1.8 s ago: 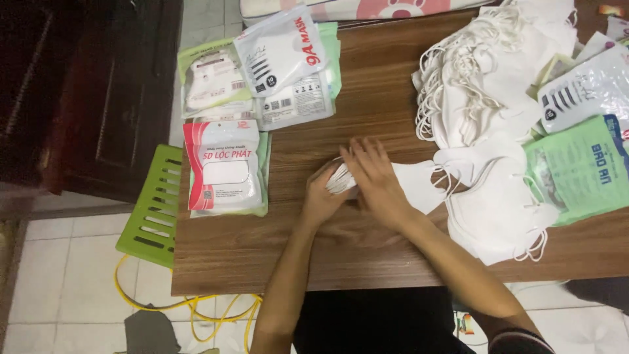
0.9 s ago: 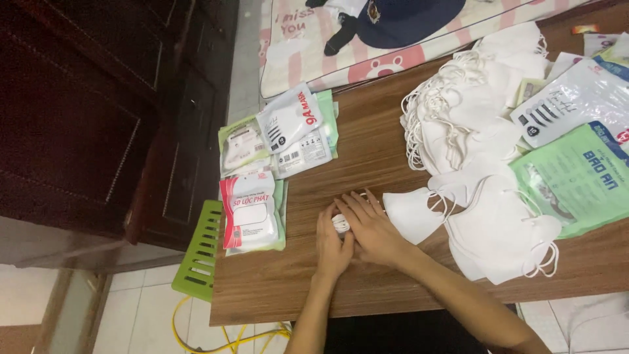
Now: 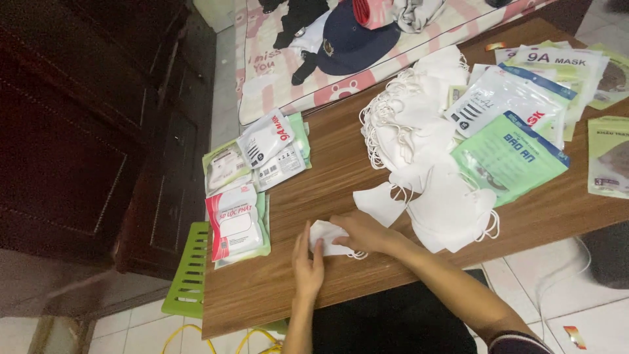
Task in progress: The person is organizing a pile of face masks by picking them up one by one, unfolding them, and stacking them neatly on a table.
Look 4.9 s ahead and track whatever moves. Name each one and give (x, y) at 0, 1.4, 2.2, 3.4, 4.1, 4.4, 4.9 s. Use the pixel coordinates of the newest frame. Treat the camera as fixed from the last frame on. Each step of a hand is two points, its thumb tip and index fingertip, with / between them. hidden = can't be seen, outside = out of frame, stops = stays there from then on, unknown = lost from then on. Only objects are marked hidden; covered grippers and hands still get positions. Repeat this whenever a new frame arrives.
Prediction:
stack of folded white face masks: (329, 239) (300, 196) (281, 165) (275, 171) stops
left hand: (318, 241)/(308, 222) (291, 192)/(271, 183) (265, 148)/(267, 154) (261, 150)/(270, 158) (254, 151)/(265, 159) (254, 150)/(265, 158) (262, 153)/(266, 161)
right hand: (335, 243)/(338, 233) (300, 177)/(301, 175) (282, 179)/(277, 164) (280, 184)/(279, 167) (290, 171)/(282, 162) (290, 169)/(280, 173) (276, 180)/(282, 172)

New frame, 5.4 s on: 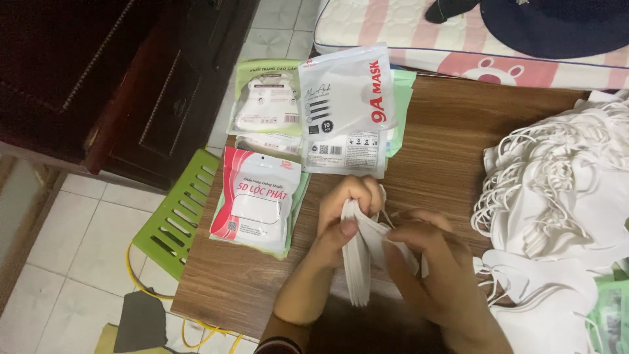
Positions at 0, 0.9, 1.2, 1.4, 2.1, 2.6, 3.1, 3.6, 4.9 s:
left hand: (354, 223)/(365, 214) (351, 219)/(369, 213) (351, 221)/(370, 214) (351, 221)/(369, 215) (352, 220)/(368, 195) (350, 220)/(361, 188) stops
right hand: (392, 246)/(391, 236) (368, 252)/(374, 240) (381, 247)/(388, 247) (389, 247)/(392, 251) (360, 257)/(373, 242) (395, 244)/(384, 244) (361, 260)/(375, 246) (381, 244)/(384, 237) (378, 250)/(389, 253)

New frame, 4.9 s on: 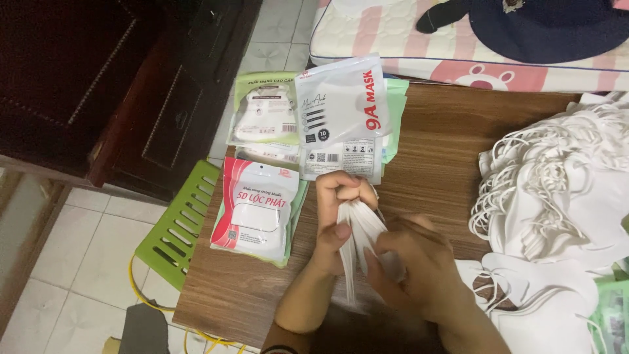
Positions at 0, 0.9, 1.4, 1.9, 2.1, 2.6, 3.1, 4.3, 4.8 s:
stack of folded white face masks: (361, 244) (360, 244) (359, 242) (362, 243) (362, 241) (358, 239) (354, 232) (356, 228) (343, 253)
left hand: (346, 225)/(353, 189) (345, 232)/(353, 190) (345, 232)/(350, 186) (358, 227)/(354, 188) (369, 228)/(354, 182) (366, 229)/(355, 180) (344, 224)/(339, 172) (340, 222)/(328, 209) (331, 258)/(311, 248)
right hand: (372, 252)/(382, 254) (361, 262)/(366, 261) (384, 256)/(377, 263) (353, 273)/(357, 251) (359, 267)/(359, 253) (368, 260)/(370, 259) (372, 261)/(356, 260) (373, 242)/(383, 183) (340, 281)/(346, 247)

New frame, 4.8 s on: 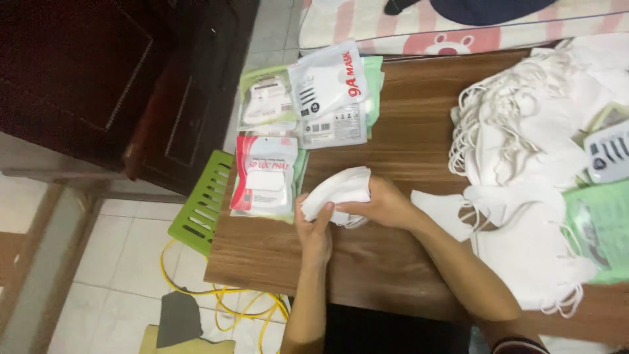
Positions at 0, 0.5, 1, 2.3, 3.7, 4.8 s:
stack of folded white face masks: (339, 194) (359, 216) (365, 219) (343, 175) stops
left hand: (331, 203)/(314, 198) (365, 226)/(353, 203) (364, 224)/(360, 207) (343, 137)/(337, 143) (343, 140)/(340, 145) (336, 139)/(333, 143)
right hand: (336, 208)/(340, 186) (367, 229)/(358, 189) (374, 242)/(358, 194) (337, 189)/(356, 174) (343, 177)/(344, 158) (336, 185)/(343, 166)

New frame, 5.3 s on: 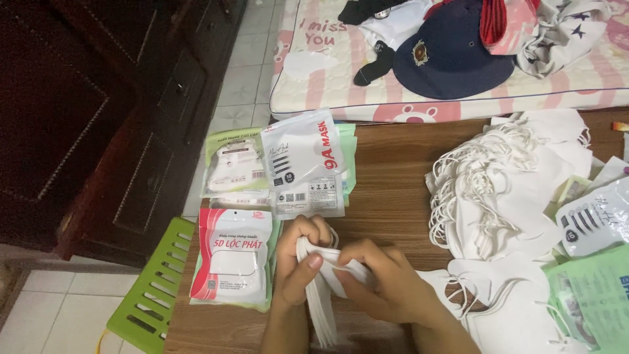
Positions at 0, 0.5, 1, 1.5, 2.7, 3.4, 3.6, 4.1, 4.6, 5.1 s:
left hand: (319, 254)/(314, 249) (317, 252)/(315, 247) (317, 254)/(315, 250) (317, 260)/(318, 253) (309, 262)/(316, 254) (316, 259)/(319, 252) (315, 261)/(319, 252) (317, 264)/(321, 255) (309, 259)/(316, 251) (315, 264)/(320, 253)
right hand: (340, 273)/(343, 268) (333, 289)/(332, 278) (325, 308)/(333, 281) (324, 296)/(331, 282) (346, 279)/(336, 281) (320, 307)/(329, 286) (326, 292)/(330, 286) (340, 287)/(354, 291) (349, 287)/(323, 284) (322, 304)/(330, 288)

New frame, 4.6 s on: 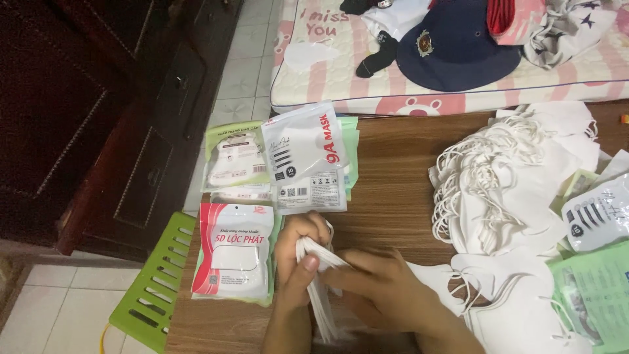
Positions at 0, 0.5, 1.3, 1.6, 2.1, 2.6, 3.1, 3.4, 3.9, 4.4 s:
right hand: (353, 283)/(327, 279) (326, 300)/(333, 284) (346, 284)/(355, 293) (351, 284)/(324, 278) (326, 298)/(327, 283) (348, 283)/(357, 288) (351, 288)/(325, 279) (327, 305)/(326, 284) (325, 307)/(335, 290) (350, 301)/(342, 282)

